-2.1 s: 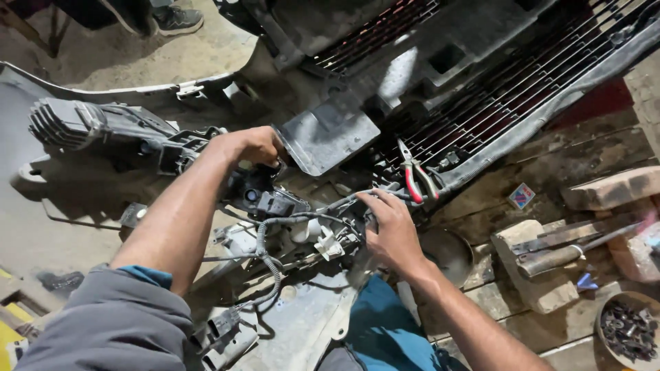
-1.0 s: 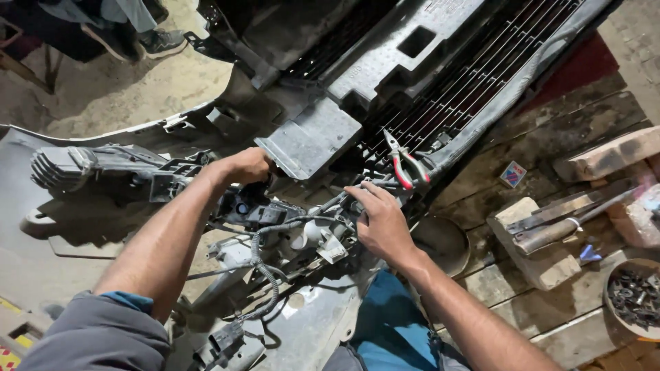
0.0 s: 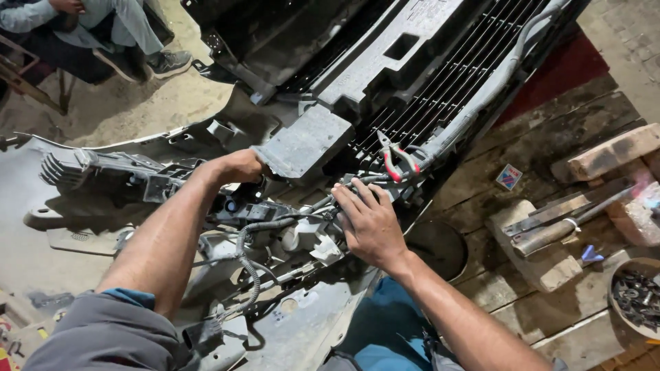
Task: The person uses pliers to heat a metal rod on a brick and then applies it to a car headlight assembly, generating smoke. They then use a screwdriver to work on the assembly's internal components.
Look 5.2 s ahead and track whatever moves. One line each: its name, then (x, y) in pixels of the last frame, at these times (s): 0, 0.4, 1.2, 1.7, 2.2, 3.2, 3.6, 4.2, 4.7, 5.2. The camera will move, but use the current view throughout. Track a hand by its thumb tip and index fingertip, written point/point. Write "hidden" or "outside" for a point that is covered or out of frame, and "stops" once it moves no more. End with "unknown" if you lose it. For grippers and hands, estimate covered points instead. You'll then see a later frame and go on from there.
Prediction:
left hand: (268, 187)/(261, 179) (274, 180)/(268, 176) (261, 177)/(268, 169) (258, 188)/(256, 189) (263, 185)/(254, 185) (266, 175)/(262, 172) (255, 185)/(254, 179) (261, 178)/(249, 179) (266, 181)/(247, 178) (266, 180)/(248, 174)
right hand: (341, 213)/(332, 190) (340, 212)/(333, 188) (341, 214)/(332, 190) (345, 218)/(335, 192) (388, 159)/(390, 143) (410, 181)/(424, 163) (408, 185)/(420, 164) (407, 186)/(420, 163) (405, 186)/(420, 164) (375, 168)/(378, 152)

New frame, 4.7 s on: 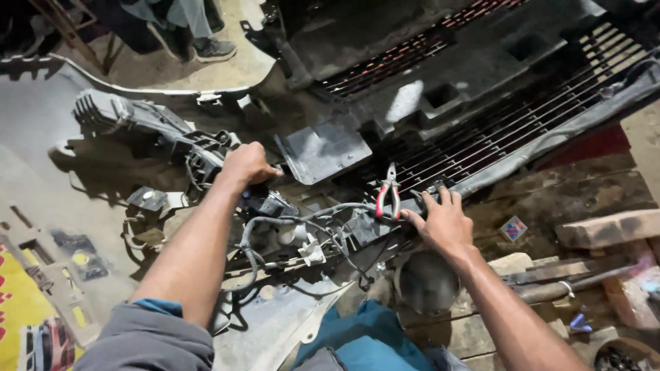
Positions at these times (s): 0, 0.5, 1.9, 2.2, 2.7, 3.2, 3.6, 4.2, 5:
red-handled pliers: (389, 192) (389, 192) (389, 192) (389, 192) (389, 192) (386, 185) (392, 180) (388, 209) (389, 212)
left hand: (279, 174)/(263, 166) (279, 173)/(264, 164) (276, 176)/(276, 173) (271, 176)/(273, 174) (270, 175)/(278, 175) (271, 172)/(276, 174) (274, 168)/(275, 170) (274, 171)/(280, 169) (266, 172)/(273, 173)
right hand: (405, 212)/(424, 196) (381, 189)/(388, 175) (306, 244)/(324, 205) (306, 243)/(324, 206) (307, 243)/(324, 207) (363, 197)/(394, 179) (382, 196)/(401, 183) (385, 228)/(398, 203) (387, 233)/(399, 203)

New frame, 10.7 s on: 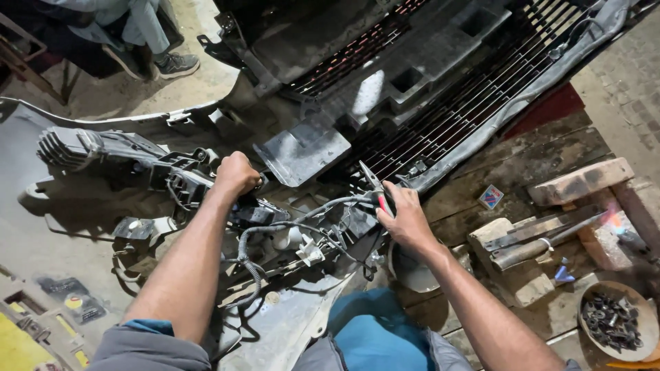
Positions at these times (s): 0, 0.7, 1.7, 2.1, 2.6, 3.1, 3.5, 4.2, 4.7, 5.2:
red-handled pliers: (378, 190) (378, 191) (379, 187) (379, 188) (377, 188) (377, 187) (377, 187) (377, 188) (427, 192) (463, 221)
left hand: (254, 182)/(254, 177) (266, 181)/(255, 180) (274, 215)/(263, 202) (269, 208)/(263, 202) (250, 191)/(241, 184) (239, 171)/(237, 176) (225, 147)/(229, 166) (238, 146)/(241, 172) (256, 162)/(248, 181) (375, 197)/(373, 173)
right hand: (378, 214)/(385, 183) (378, 215)/(385, 183) (382, 210)/(386, 180) (381, 208)/(385, 180) (379, 210)/(383, 181) (380, 209)/(384, 180) (380, 210)/(384, 179) (380, 211)/(383, 180) (420, 219)/(438, 193) (457, 226)/(470, 213)

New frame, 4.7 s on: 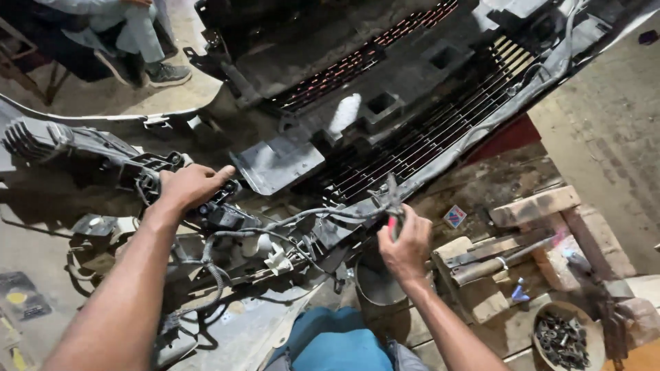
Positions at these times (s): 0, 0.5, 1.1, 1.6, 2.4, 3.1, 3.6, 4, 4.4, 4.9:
red-handled pliers: (394, 206) (430, 237) hidden hidden hidden hidden hidden hidden hidden hidden
metal rod with wooden handle: (501, 262) (501, 262) (524, 254) (343, 171) (284, 199) (281, 192) (277, 189) (278, 189) (278, 185) (279, 196)
left hand: (231, 167)/(222, 186) (345, 209)/(345, 186) (332, 196)/(334, 189) (183, 177)/(175, 171) (174, 188)/(182, 183) stops
right hand: (387, 232)/(403, 207) (423, 242)/(437, 230) (499, 254)/(517, 264) (346, 191)/(358, 168) (291, 206)/(287, 192) (292, 201)/(292, 194) (290, 199)/(294, 194) (290, 198)/(297, 193) (288, 196)/(298, 190) (287, 201)/(286, 191)

